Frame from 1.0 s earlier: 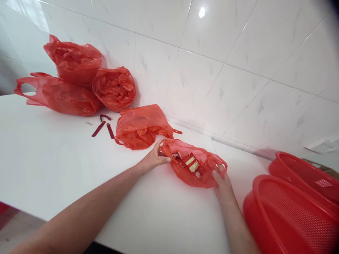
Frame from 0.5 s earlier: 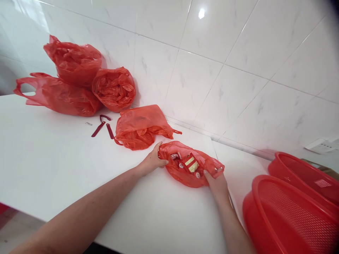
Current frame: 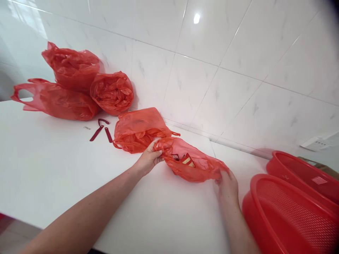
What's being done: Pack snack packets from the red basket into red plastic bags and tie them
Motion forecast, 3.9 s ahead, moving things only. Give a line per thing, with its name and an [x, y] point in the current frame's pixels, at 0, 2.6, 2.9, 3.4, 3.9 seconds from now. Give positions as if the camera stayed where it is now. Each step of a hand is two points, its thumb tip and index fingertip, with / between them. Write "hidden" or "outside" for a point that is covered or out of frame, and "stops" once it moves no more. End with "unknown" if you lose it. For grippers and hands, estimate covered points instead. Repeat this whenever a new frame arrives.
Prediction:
red plastic bag with snacks: [192, 164] [192, 177] [192, 182] [194, 193] [200, 193]
left hand: [165, 150]/[164, 139] [177, 152]/[183, 157] [179, 159]/[182, 161] [192, 172]/[188, 171] [196, 182]/[197, 160]

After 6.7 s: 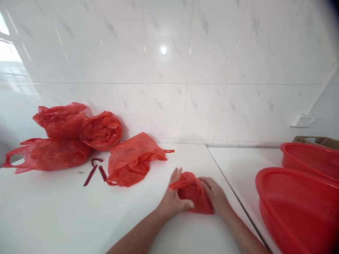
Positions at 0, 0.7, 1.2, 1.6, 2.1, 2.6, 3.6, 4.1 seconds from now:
red plastic bag with snacks: [193, 194] [108, 191] [43, 188] stops
red plastic bag: hidden hidden hidden hidden hidden hidden [180, 191] [187, 177]
right hand: [202, 182]/[198, 180] [194, 189]/[192, 192] [192, 188]/[188, 191] [187, 184]/[187, 174] [189, 170]/[198, 164] [190, 170]/[194, 167] [182, 174]/[179, 178] [195, 178]/[197, 167]

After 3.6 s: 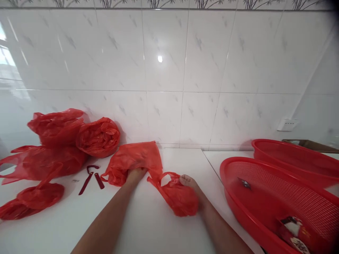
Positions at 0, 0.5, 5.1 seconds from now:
red plastic bag: [179, 195] [185, 181] [191, 204]
right hand: [180, 178]/[178, 183] [192, 181]/[194, 170] unknown

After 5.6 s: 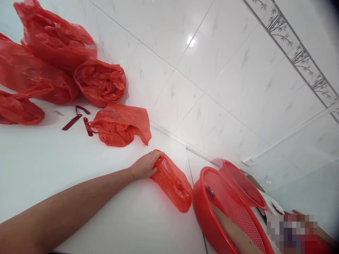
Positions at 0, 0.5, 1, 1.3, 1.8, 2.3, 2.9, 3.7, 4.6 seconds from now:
red plastic bag: [173, 182] [172, 180] [168, 175] [175, 159] [173, 158] [172, 158] [170, 160] [173, 166] [170, 170]
red snack packet: hidden [215, 192] [166, 179] [170, 166] [165, 163] [164, 165] [169, 165] [171, 169] [170, 165]
left hand: [153, 166]/[164, 155] [152, 163]/[162, 154] [152, 165]/[158, 161] [150, 164]/[158, 163] [155, 161]/[157, 166] [152, 160]/[155, 164] [150, 160]/[153, 164] [147, 156]/[153, 158] [150, 157]/[154, 161]

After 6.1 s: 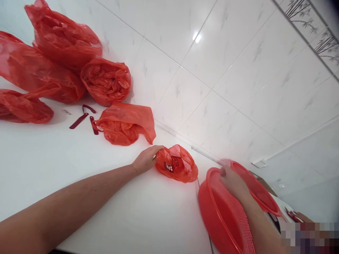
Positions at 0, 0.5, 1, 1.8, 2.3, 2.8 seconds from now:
red snack packet: [173, 165] [173, 165] [173, 161] [181, 165] hidden hidden
left hand: [156, 157]/[165, 150] [154, 157]/[165, 148] [155, 153]/[160, 140] [166, 158]/[160, 143] [169, 134]/[166, 136] unknown

